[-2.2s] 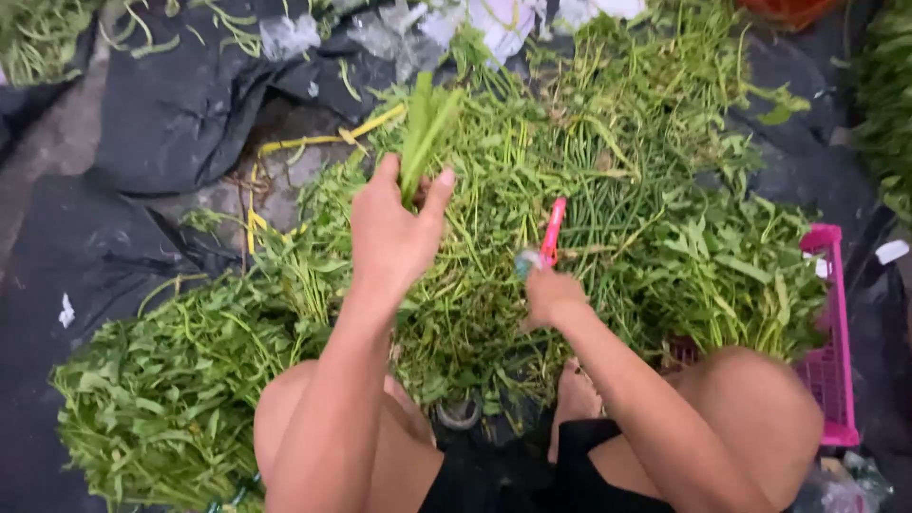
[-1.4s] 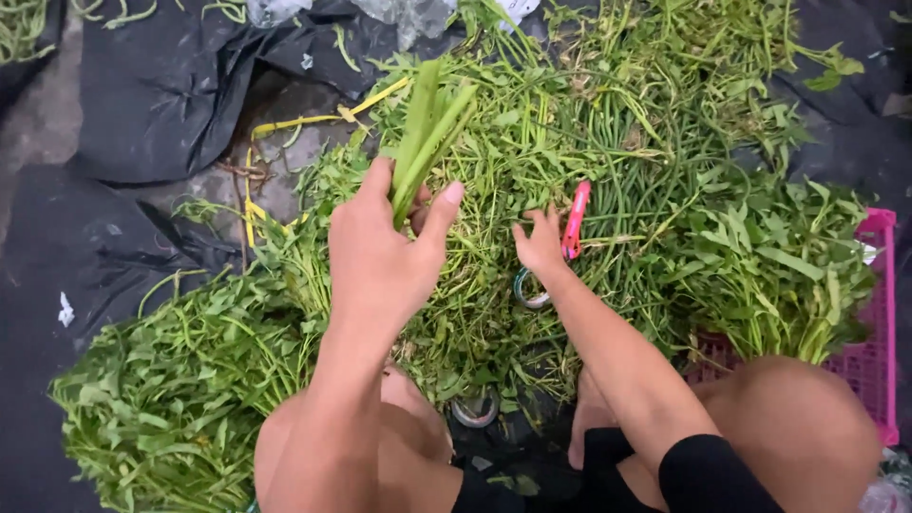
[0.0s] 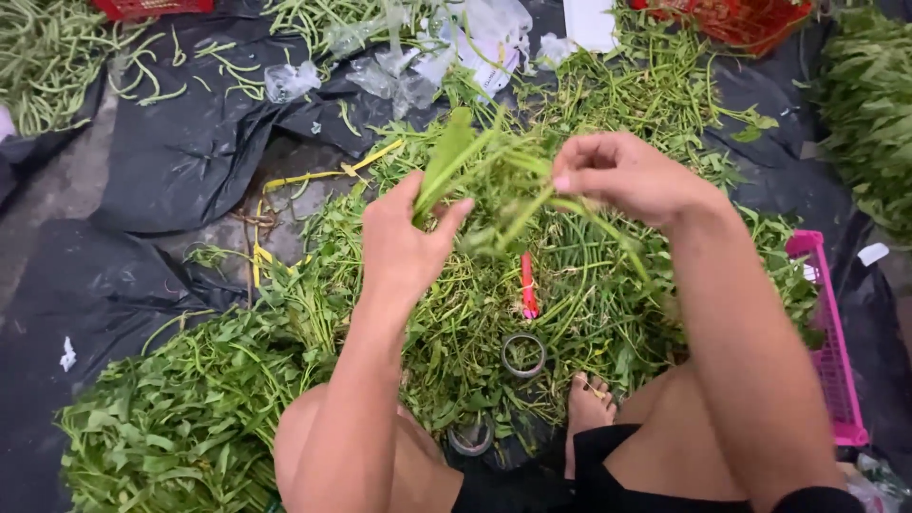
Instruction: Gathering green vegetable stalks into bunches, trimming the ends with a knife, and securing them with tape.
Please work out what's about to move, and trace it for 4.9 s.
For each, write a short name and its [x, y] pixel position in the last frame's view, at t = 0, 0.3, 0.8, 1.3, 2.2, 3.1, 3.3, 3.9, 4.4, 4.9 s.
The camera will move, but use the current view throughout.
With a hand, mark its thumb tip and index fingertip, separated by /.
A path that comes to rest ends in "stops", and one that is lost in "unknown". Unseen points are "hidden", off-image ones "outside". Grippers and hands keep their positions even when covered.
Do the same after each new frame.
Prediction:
bunch of green stalks: [446, 171] [504, 219] [514, 226] [510, 236] [477, 236] [428, 209] [418, 207] [484, 231] [504, 235] [457, 222]
left hand: [468, 200]/[447, 199] [521, 258]/[517, 200] [517, 249]/[524, 227] [517, 244]/[521, 230] [475, 186]/[493, 208] [434, 178]/[451, 192] [424, 171]/[445, 186] [513, 214]/[513, 236] [524, 239]/[526, 258] [507, 219]/[518, 237]
right hand: [558, 184]/[558, 186] [556, 237]/[547, 234] [557, 225]/[524, 207] [564, 212]/[538, 188] [481, 245]/[491, 210] [564, 189]/[550, 191] [618, 162]/[610, 138] [518, 221]/[499, 211] [528, 214]/[515, 226] [563, 186]/[539, 189]

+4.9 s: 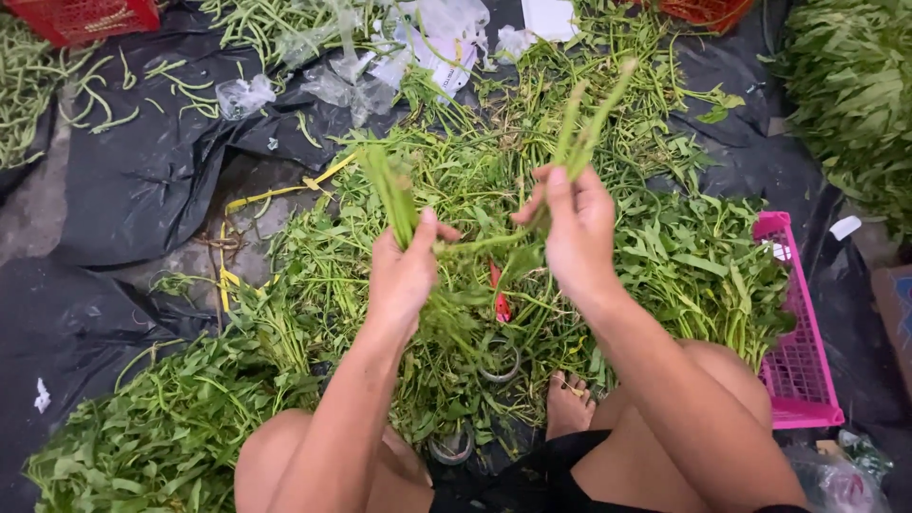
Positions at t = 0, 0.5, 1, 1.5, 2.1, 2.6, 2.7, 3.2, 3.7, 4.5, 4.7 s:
bunch of green stalks: [406, 235] [401, 227] [396, 215] [444, 217] [447, 219] [453, 230] [452, 231] [462, 220] [417, 218] [383, 216] [357, 212]
left hand: [457, 228]/[472, 245] [432, 214]/[449, 230] [421, 200]/[436, 214] [488, 195]/[485, 215] [472, 203]/[487, 238] [468, 201]/[496, 236] [465, 200]/[491, 232] [473, 202]/[498, 224] [438, 187]/[447, 220] [416, 175]/[422, 180] [389, 185]/[406, 186]
right hand: [508, 192]/[486, 196] [554, 168]/[529, 170] [527, 177]/[508, 171] [475, 217]/[479, 228] [474, 231]/[486, 230] [473, 231]/[472, 217] [478, 222]/[471, 207] [481, 227]/[477, 208] [475, 233]/[472, 198] [472, 250]/[462, 201] [513, 203]/[516, 183]

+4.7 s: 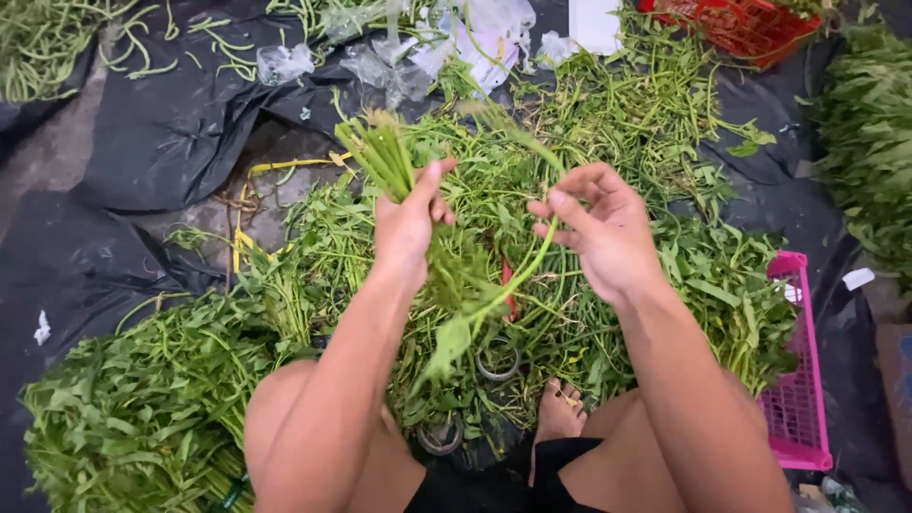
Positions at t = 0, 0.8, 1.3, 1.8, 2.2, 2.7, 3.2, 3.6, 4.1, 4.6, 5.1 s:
bunch of green stalks: [399, 185] [430, 218] [453, 219] [522, 242] [466, 223] [477, 243] [474, 245] [473, 239] [463, 222] stops
red utility knife: [507, 288] [507, 288] [507, 288] [507, 288] [507, 288] [507, 288] [511, 279] [502, 282] [517, 257] [561, 234] [536, 216]
left hand: [435, 162]/[449, 167] [467, 206]/[481, 200] [486, 212]/[488, 245] [539, 315]/[526, 243] [468, 237]/[449, 238] [476, 260]/[457, 242] [481, 266]/[455, 240] [478, 264]/[459, 248] [472, 250]/[451, 235] stops
right hand: [556, 197]/[561, 178] [485, 294]/[462, 275] [485, 252]/[491, 214] [495, 245]/[479, 248] [510, 303]/[519, 300] [516, 332]/[513, 300] [494, 317]/[505, 322] [490, 269]/[505, 255] [512, 263]/[512, 232] [592, 257]/[579, 236] [595, 246]/[565, 217]

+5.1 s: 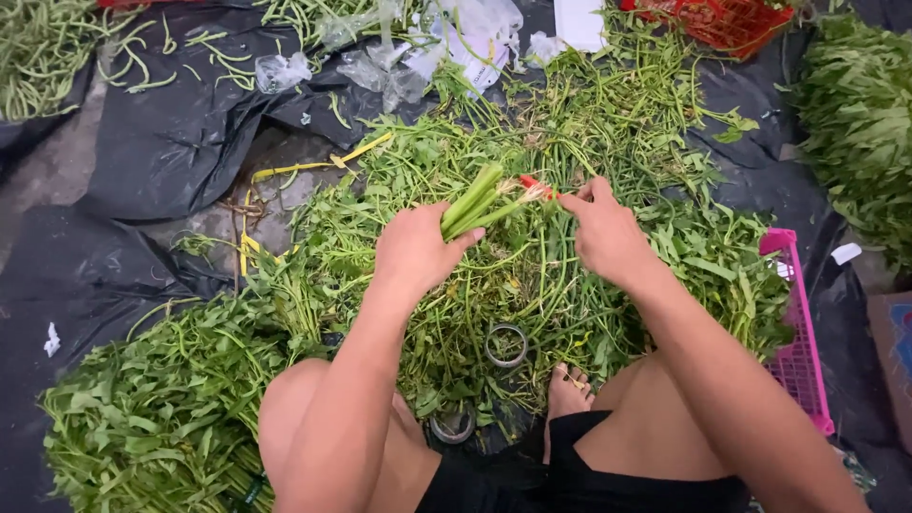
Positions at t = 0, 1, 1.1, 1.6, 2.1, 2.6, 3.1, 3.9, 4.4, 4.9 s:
bunch of green stalks: [466, 209] [434, 180] [427, 175] [457, 182] [468, 199] [462, 202] [453, 203] [467, 212] [471, 213] [513, 233]
red utility knife: [542, 190] [499, 194] [502, 194] [515, 213] [577, 182] [587, 177] [577, 197] [597, 203] [606, 205] [631, 198]
left hand: [478, 235]/[454, 224] [491, 170]/[457, 180] [483, 167]/[454, 173] [513, 197]/[485, 189] [501, 181]/[495, 201] [490, 198]/[489, 218] [484, 208]/[491, 217] [497, 221]/[482, 242] [506, 230]/[492, 244] [531, 260]/[525, 269]
right hand: [591, 233]/[561, 208] [531, 238]/[512, 212] [546, 209]/[534, 199] [528, 255]/[546, 190] [562, 204]/[552, 188] [603, 208]/[579, 200] [590, 224]/[569, 223] [599, 224]/[578, 228] [598, 223]/[580, 235] [541, 243]/[544, 240]

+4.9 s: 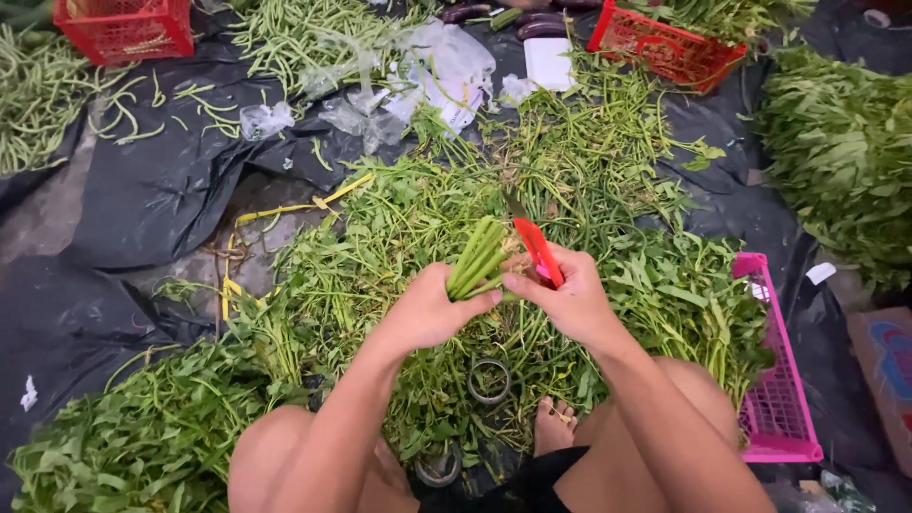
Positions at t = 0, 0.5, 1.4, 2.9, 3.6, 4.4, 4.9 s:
bunch of green stalks: [475, 271] [461, 258] [432, 258] [453, 263] [460, 268] [425, 269] [422, 268]
red utility knife: [536, 249] [556, 223] [535, 252] [575, 226] [577, 220] [540, 259] [533, 236]
left hand: [493, 297]/[488, 305] [485, 266]/[486, 276] [467, 254]/[466, 274] [480, 267]/[463, 295] [485, 280]/[478, 300] [446, 251]/[479, 286] [445, 246]/[475, 286]
right hand: [501, 280]/[505, 277] [523, 248]/[524, 238] [544, 256]/[538, 268] [581, 236]/[575, 231] [562, 248]/[553, 241] [553, 269]/[540, 279] [545, 248]/[544, 246]

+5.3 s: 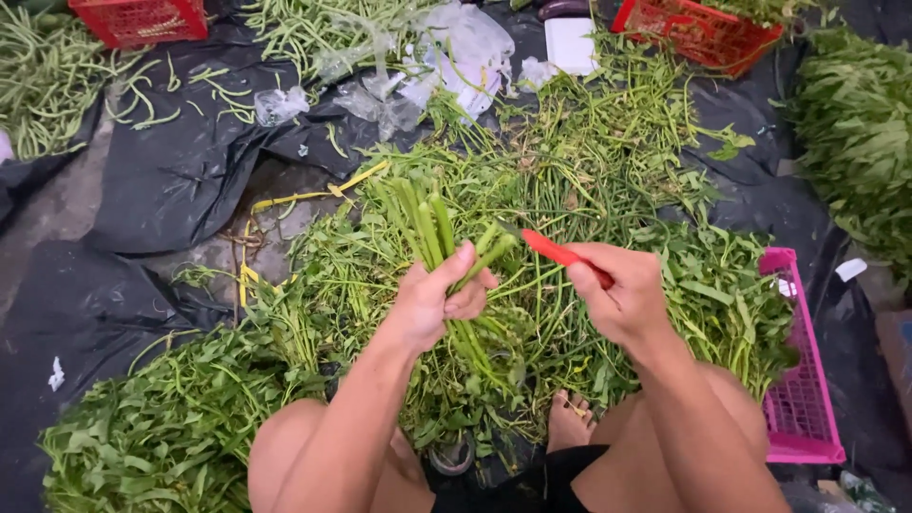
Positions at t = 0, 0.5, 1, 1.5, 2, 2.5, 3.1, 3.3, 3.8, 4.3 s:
bunch of green stalks: [442, 259] [495, 264] [383, 223] [512, 263] [479, 255] [477, 251] [471, 262] [472, 263] [474, 260] [505, 261]
red utility knife: [556, 252] [573, 227] [807, 198] [573, 227] [586, 194] [535, 239] [515, 259] [509, 258] [540, 237] [568, 227]
left hand: [467, 241]/[497, 281] [530, 272]/[525, 317] [415, 200]/[414, 233] [569, 319]/[533, 295] [511, 249]/[487, 273] [500, 261]/[471, 284] [495, 266]/[473, 284] [491, 267]/[473, 281] [481, 267]/[467, 284] [519, 294]/[505, 265]
right hand: [571, 262]/[557, 260] [529, 257]/[525, 252] [721, 199]/[727, 205] [527, 256]/[536, 255] [586, 232]/[584, 202] [557, 269]/[543, 238] [541, 280]/[525, 250] [533, 280]/[519, 248] [534, 264]/[538, 257] [502, 254]/[547, 276]

